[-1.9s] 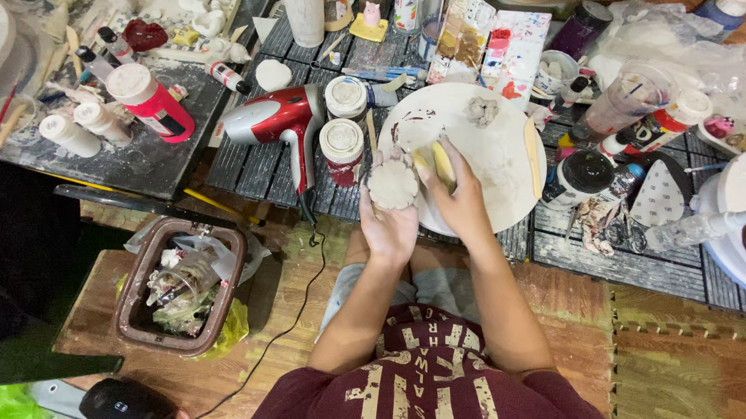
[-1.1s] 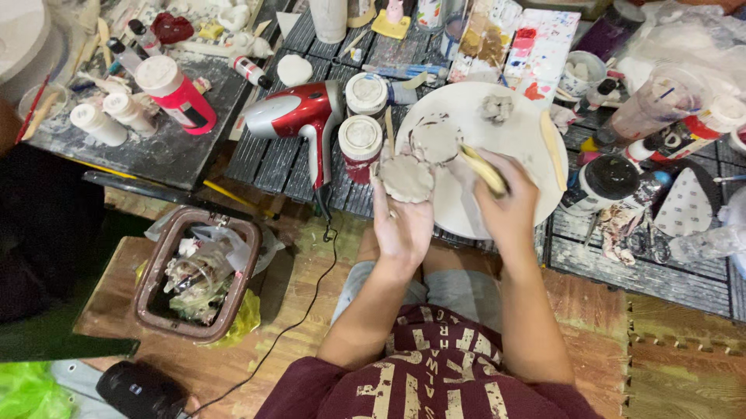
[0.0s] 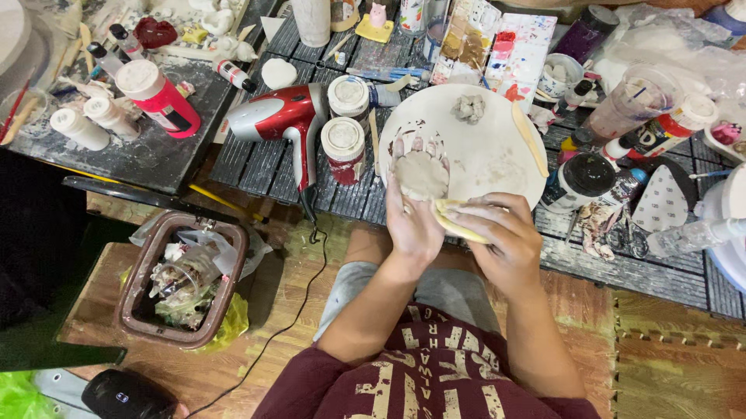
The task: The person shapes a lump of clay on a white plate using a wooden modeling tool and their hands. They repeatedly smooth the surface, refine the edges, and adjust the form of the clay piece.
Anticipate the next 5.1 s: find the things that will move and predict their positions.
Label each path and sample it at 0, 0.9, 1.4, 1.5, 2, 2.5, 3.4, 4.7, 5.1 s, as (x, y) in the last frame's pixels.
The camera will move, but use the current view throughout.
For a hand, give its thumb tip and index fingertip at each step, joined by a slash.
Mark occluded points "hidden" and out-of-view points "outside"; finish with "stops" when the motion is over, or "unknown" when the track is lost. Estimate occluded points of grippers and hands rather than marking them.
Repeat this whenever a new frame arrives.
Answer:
flat scalloped clay piece: (421, 176) (418, 182) (437, 181) (437, 180) (444, 183) (448, 188) (450, 187) (452, 190) (440, 190)
round yellow sponge: (459, 221) (462, 226) (444, 225) (459, 223) (461, 235) (482, 235) (466, 234) (529, 225) (466, 146)
left hand: (393, 172)/(403, 136) (391, 183)/(397, 147) (403, 179)/(419, 141) (405, 178)/(421, 140) (413, 183)/(430, 141) (415, 184)/(437, 147) (414, 185)/(440, 148) (425, 178)/(448, 139) (411, 175)/(445, 148)
right hand: (456, 225)/(450, 211) (451, 229)/(450, 217) (449, 233)/(451, 227) (458, 228)/(456, 224) (462, 239)/(461, 228) (467, 235)/(470, 228) (460, 243)/(462, 242) (514, 220)/(519, 217) (470, 165)/(474, 132)

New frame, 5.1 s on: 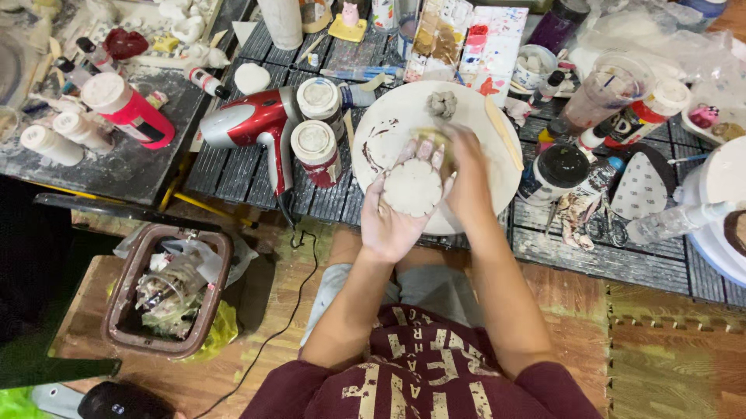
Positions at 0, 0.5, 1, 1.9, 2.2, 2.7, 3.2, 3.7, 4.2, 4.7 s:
flat scalloped clay piece: (413, 187) (414, 187) (430, 200) (430, 206) (430, 195) (418, 190) (411, 186) stops
round yellow sponge: (431, 142) (412, 147) stops
wooden modeling knife: (504, 133) (504, 133) (504, 133) (508, 124) (517, 130) (520, 140) (514, 160) (530, 200) (468, 204) (431, 179)
left hand: (383, 174)/(414, 145) (383, 178)/(409, 149) (370, 182)/(389, 152) (450, 233)/(409, 184) (447, 210)/(410, 160) (432, 205)/(399, 159) (411, 202)/(396, 160) (410, 202)/(394, 162) (407, 197)/(393, 160) (404, 196)/(394, 162)
right hand: (441, 160)/(441, 127) (413, 224)/(448, 170) (422, 225)/(447, 170) (492, 157)/(499, 139) (500, 150)/(499, 135) (505, 170)/(498, 142) (519, 214)/(495, 182) (538, 203)/(538, 196) (463, 196)/(459, 194) (424, 171)/(430, 165)

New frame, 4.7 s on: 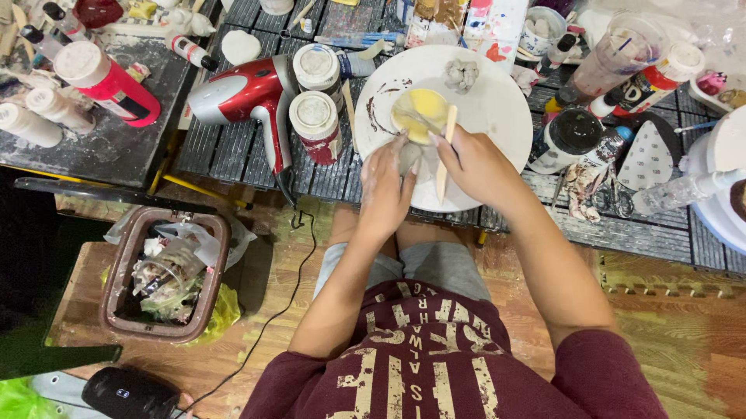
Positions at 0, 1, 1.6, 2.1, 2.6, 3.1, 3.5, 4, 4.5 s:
flat scalloped clay piece: (416, 162) (418, 162) (420, 161) (420, 162) (417, 164) (416, 163) (423, 178) (427, 184) (441, 184)
wooden modeling knife: (445, 152) (448, 162) (478, 171) (461, 174) (510, 174) (536, 149) (496, 123) stops
left hand: (413, 171)/(403, 134) (414, 171)/(400, 132) (414, 174)/(402, 133) (420, 175)/(403, 133) (425, 177)/(400, 133) (426, 188)/(394, 135) (427, 208)/(407, 139) (415, 230)/(411, 157) (387, 175)/(410, 148)
right hand: (435, 144)/(441, 137) (439, 153)/(446, 152) (472, 156)/(472, 161) (453, 168)/(457, 165) (516, 164)/(505, 169) (534, 144)/(529, 133) (471, 185)/(475, 156) (415, 214)/(452, 159) (428, 211)/(474, 166)

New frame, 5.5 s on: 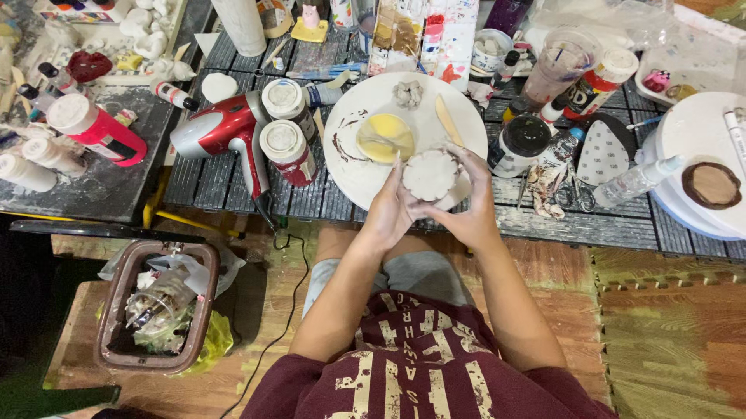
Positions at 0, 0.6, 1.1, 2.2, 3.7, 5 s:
flat scalloped clay piece: (430, 175) (435, 173) (429, 174) (404, 183) (407, 184) (414, 184)
round yellow sponge: (386, 137) (386, 137) (386, 137) (386, 137) (386, 137) (441, 160)
left hand: (394, 163)/(427, 157) (401, 156)/(441, 155) (399, 159)/(438, 155) (394, 211)/(384, 164) (375, 195)/(374, 168) (416, 217)/(398, 150)
right hand: (420, 206)/(462, 151) (426, 202)/(472, 150) (421, 202)/(454, 151) (408, 216)/(437, 160) (437, 200)/(447, 160) (440, 168)/(431, 149)

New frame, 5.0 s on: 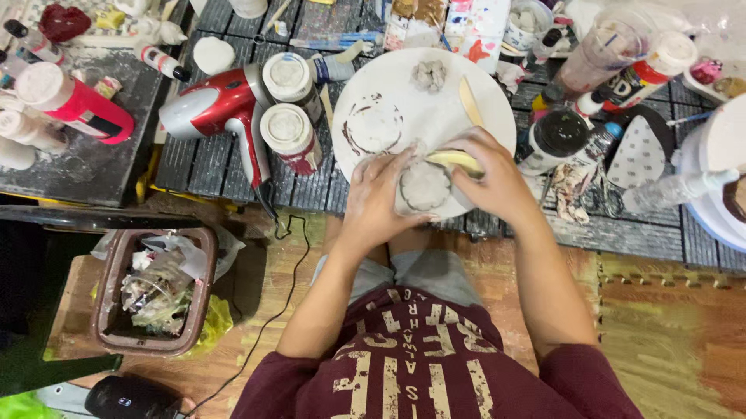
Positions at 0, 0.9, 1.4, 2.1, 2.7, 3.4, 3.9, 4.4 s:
flat scalloped clay piece: (424, 185) (427, 185) (432, 189) (441, 181) (432, 180) (424, 182) (424, 184) (419, 190)
round yellow sponge: (456, 162) (478, 209) (485, 222) (466, 208) (459, 130) (450, 141) stops
left hand: (424, 222)/(409, 149) (427, 217)/(408, 153) (422, 232)/(414, 161) (426, 227)/(419, 161) (418, 222)/(410, 161) (429, 210)/(406, 157) (418, 214)/(395, 155) (411, 181)/(414, 171)
right hand: (454, 172)/(446, 150) (478, 211)/(480, 194) (467, 229)/(468, 208) (474, 221)/(463, 215) (453, 135)/(454, 111) (448, 194)/(451, 166) (437, 184)/(438, 166) (433, 182)/(434, 169)

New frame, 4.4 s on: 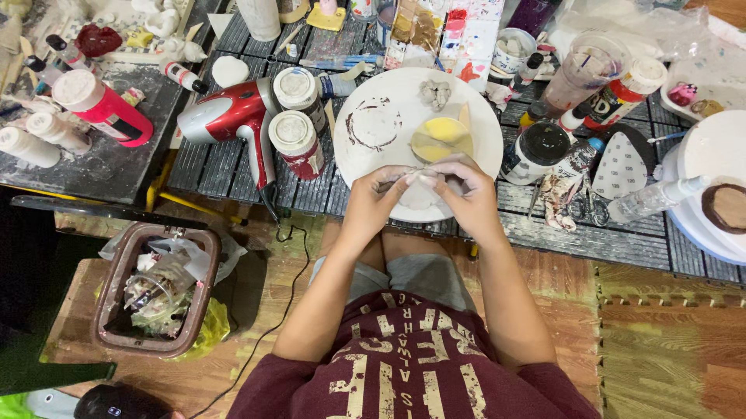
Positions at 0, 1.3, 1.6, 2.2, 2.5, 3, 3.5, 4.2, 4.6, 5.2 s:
flat scalloped clay piece: (417, 191) (416, 185) (408, 182) (405, 183) (403, 182) (404, 183) (403, 178) (401, 176) (398, 175) (392, 172)
wooden modeling knife: (466, 122) (466, 122) (466, 122) (466, 122) (472, 163) (496, 165) (459, 185) (446, 177) (430, 170) (415, 174)
left hand: (409, 181)/(413, 172) (404, 174)/(403, 162) (393, 175)/(392, 159) (417, 209)/(384, 149) (414, 202)/(389, 147) (409, 204)/(393, 155) (416, 195)/(389, 140) (411, 196)/(393, 153) (408, 191)/(391, 149) (396, 194)/(394, 150)
right hand: (430, 183)/(431, 170) (449, 168)/(437, 163) (451, 175)/(443, 161) (487, 161)/(488, 148) (472, 181)/(483, 158) (506, 180)/(507, 168) (503, 184)/(495, 171) (484, 155)/(487, 157) (452, 174)/(447, 162) (430, 173)/(431, 164)

